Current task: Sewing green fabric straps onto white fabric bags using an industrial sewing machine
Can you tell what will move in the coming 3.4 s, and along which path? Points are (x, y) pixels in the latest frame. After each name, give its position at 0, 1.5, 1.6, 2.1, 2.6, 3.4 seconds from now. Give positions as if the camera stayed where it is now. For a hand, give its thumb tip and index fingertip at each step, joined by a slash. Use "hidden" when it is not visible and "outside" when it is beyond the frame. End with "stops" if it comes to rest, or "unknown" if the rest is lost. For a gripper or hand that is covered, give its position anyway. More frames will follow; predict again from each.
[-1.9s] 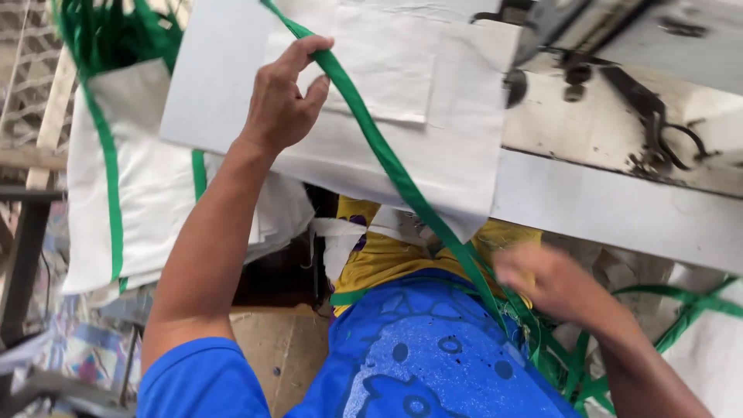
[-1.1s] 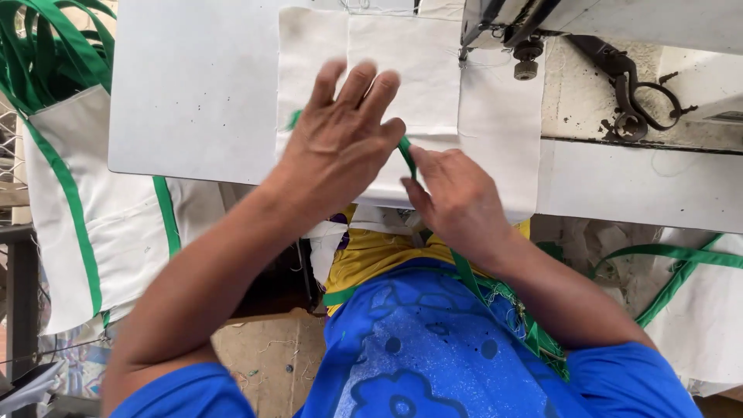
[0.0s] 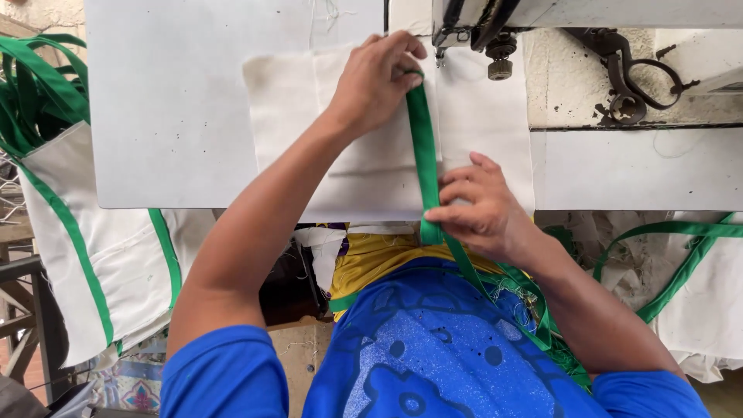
left hand: (417, 79)/(421, 60) (426, 124)/(429, 90) (427, 126)/(431, 92) (431, 139)/(425, 94) stops
right hand: (437, 220)/(427, 219) (425, 218)/(415, 204) (423, 220)/(414, 205) (446, 90)/(459, 77) unknown

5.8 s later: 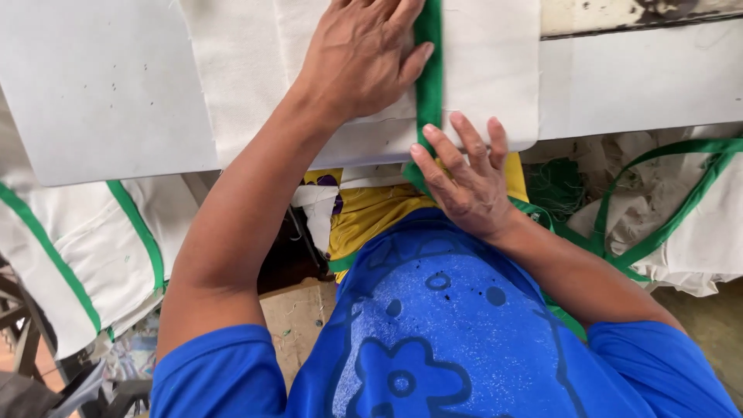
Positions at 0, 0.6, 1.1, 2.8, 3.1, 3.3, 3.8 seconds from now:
green fabric strap: (430, 99) (429, 98) (431, 97) (422, 87) (423, 97) (425, 113) (427, 114)
white fabric bag panel: (371, 70) (362, 66) (366, 68) (357, 74) (358, 72) (362, 79) (359, 79)
right hand: (424, 161)/(414, 150) (432, 182)/(424, 161) (435, 180)/(429, 160) (428, 76)/(419, 48) (429, 139)/(415, 119) (439, 174)/(417, 158) (436, 180)/(420, 168)

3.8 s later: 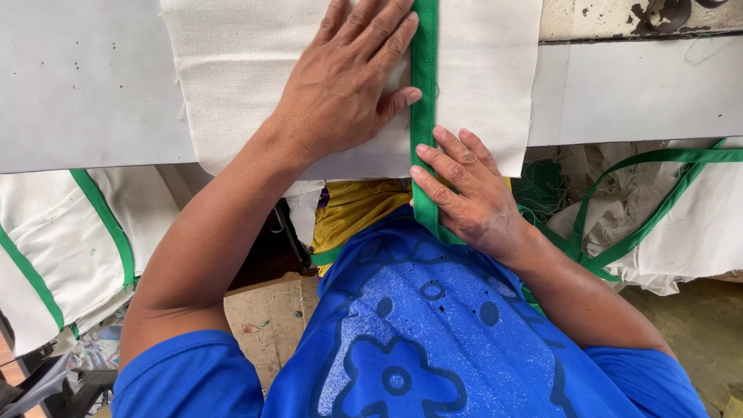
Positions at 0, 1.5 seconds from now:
green fabric strap: (424, 116) (426, 66)
white fabric bag panel: (354, 75) outside
left hand: (423, 92)/(416, 19) (412, 6)/outside
right hand: (429, 185)/(414, 172) (427, 92)/(418, 75)

